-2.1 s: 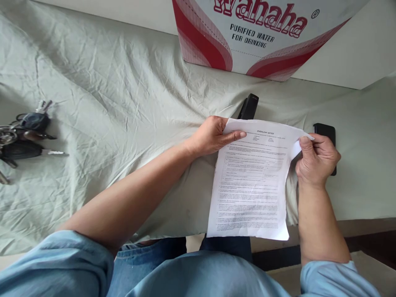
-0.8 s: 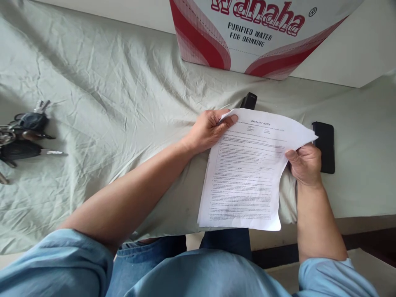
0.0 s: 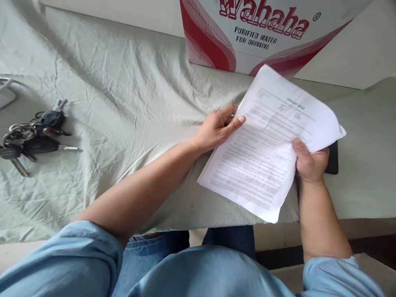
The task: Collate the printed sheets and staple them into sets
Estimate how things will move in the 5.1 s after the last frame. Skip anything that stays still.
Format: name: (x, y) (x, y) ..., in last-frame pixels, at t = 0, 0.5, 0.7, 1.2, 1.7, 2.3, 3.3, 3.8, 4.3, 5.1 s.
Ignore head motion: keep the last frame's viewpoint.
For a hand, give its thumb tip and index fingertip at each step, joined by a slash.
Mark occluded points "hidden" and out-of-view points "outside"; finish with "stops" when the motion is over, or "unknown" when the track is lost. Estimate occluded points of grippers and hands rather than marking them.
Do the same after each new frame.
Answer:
stack of printed white sheets: (265, 144) (281, 129) (294, 123) (298, 119) (305, 114) (311, 110) (312, 109) (301, 112) (300, 112) (281, 186)
left hand: (257, 118)/(231, 125) (256, 119)/(232, 126) (258, 128)/(227, 129) (263, 137)/(232, 134) (257, 135)/(227, 132) (247, 130)/(246, 121) (251, 133)/(242, 130) (248, 126)/(232, 129) (248, 127)/(234, 129) (236, 117)/(235, 115)
right hand: (290, 139)/(293, 134) (306, 133)/(300, 133) (314, 132)/(307, 133) (319, 133)/(313, 133) (322, 136)/(323, 131) (322, 136)/(327, 132) (325, 136)/(329, 128) (320, 136)/(321, 132) (318, 136)/(320, 130) (286, 157)/(289, 161)

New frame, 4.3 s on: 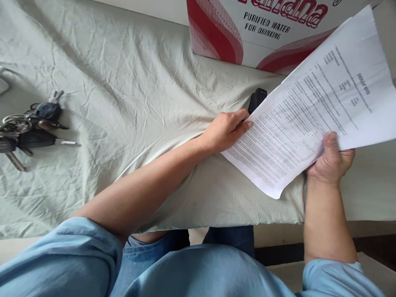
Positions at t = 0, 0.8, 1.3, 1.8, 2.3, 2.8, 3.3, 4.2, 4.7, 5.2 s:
stack of printed white sheets: (311, 109) (285, 186) (282, 179) (279, 187) (282, 194) (279, 180) (279, 179) (283, 177) (283, 177) (281, 174)
black stapler: (257, 100) (257, 100) (260, 109) (243, 103) (235, 102) (240, 101) (243, 99) (241, 99) stops
left hand: (254, 124)/(239, 126) (241, 113)/(240, 111) (247, 104)/(243, 103) (242, 104)/(238, 90) (237, 97)/(230, 98) (242, 104)/(240, 96) (231, 124)/(244, 94) (239, 114)/(246, 98) (236, 117)/(248, 96) (242, 102)/(244, 93)
right hand: (328, 135)/(329, 129) (292, 156)/(294, 160) (290, 147)/(287, 147) (285, 153)/(285, 153) (281, 155)/(283, 157) (275, 144)/(280, 144) (281, 146)/(284, 146) (283, 143)/(287, 143) (284, 143)/(288, 143) (286, 139)/(288, 139)

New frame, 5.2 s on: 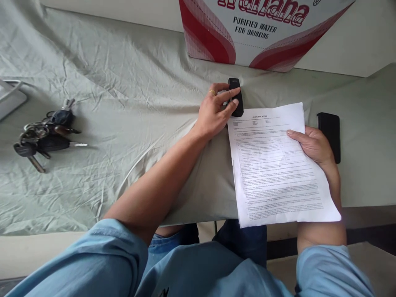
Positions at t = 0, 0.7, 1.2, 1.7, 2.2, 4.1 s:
stack of printed white sheets: (278, 165) (271, 164) (266, 153) (267, 150) (268, 151) (333, 116)
black stapler: (236, 97) (234, 87) (226, 82) stops
left hand: (237, 99)/(239, 90) (244, 82)/(233, 102) (253, 108)/(235, 110) (237, 74)/(230, 109) (237, 71)/(228, 111) (244, 110)/(245, 97)
right hand: (281, 131)/(284, 132) (286, 136)/(289, 124) (288, 130)/(293, 124) (293, 127)/(297, 125) (296, 126)/(301, 127) (388, 158)/outside

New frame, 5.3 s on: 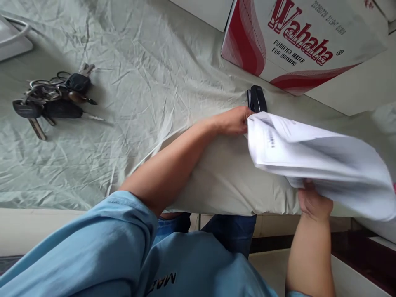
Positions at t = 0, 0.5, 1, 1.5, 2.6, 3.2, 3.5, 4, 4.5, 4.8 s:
stack of printed white sheets: (322, 161) (284, 154) (268, 175) (261, 181) (266, 175) (261, 197) (263, 187) (258, 185) (263, 185) (264, 184)
black stapler: (257, 99) (257, 99) (257, 99) (257, 99) (260, 112) (258, 114) (259, 110) stops
left hand: (251, 132)/(248, 131) (265, 133)/(248, 133) (255, 146)/(247, 145) (253, 141)/(246, 141) (236, 118)/(263, 117) (252, 117)/(268, 110) (266, 128)/(253, 135) (257, 139)/(248, 139) (273, 141)/(243, 135) (251, 144)/(244, 141)
right hand: (303, 176)/(320, 165) (304, 184)/(307, 180) (298, 153)/(296, 160) (290, 154)/(290, 157) (286, 145)/(288, 146) (286, 170)/(284, 169) (289, 162)/(291, 160) (286, 167)/(288, 165) (292, 163)/(292, 162) (295, 161)/(293, 161)

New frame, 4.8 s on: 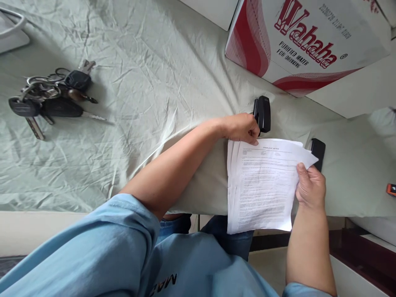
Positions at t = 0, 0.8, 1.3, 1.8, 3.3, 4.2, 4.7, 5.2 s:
stack of printed white sheets: (265, 185) (330, 172) (318, 178) (290, 162) (269, 184) (264, 177) (263, 178) (264, 196)
left hand: (253, 145)/(246, 143) (274, 139)/(266, 132) (253, 147)/(253, 144) (266, 142)/(248, 137) (256, 139)/(250, 139) (255, 118)/(252, 120) (257, 126)/(257, 114) (264, 118)/(252, 119)
right hand: (296, 163)/(294, 163) (347, 204)/(383, 186) (302, 193)/(317, 177) (291, 196)/(293, 183) (291, 158)/(291, 164) (287, 152)/(288, 159) (288, 152)/(287, 158) (295, 175)/(293, 174)

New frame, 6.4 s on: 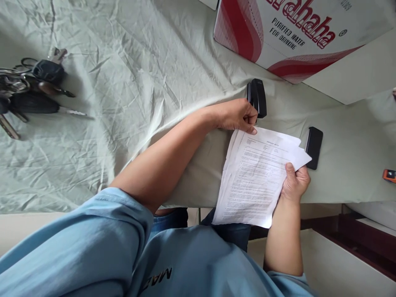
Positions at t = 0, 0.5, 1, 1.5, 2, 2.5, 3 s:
left hand: (251, 134)/(245, 131) (247, 134)/(247, 135) (249, 131)/(243, 132) (248, 130)/(249, 130) (249, 129)/(244, 130) (261, 122)/(245, 127) (249, 128)/(246, 129)
right hand: (287, 161)/(288, 159) (296, 162)/(292, 162) (299, 163)/(297, 159) (295, 160)/(294, 156) (296, 160)/(296, 160) (293, 153)/(295, 157) (293, 215)/(283, 221)

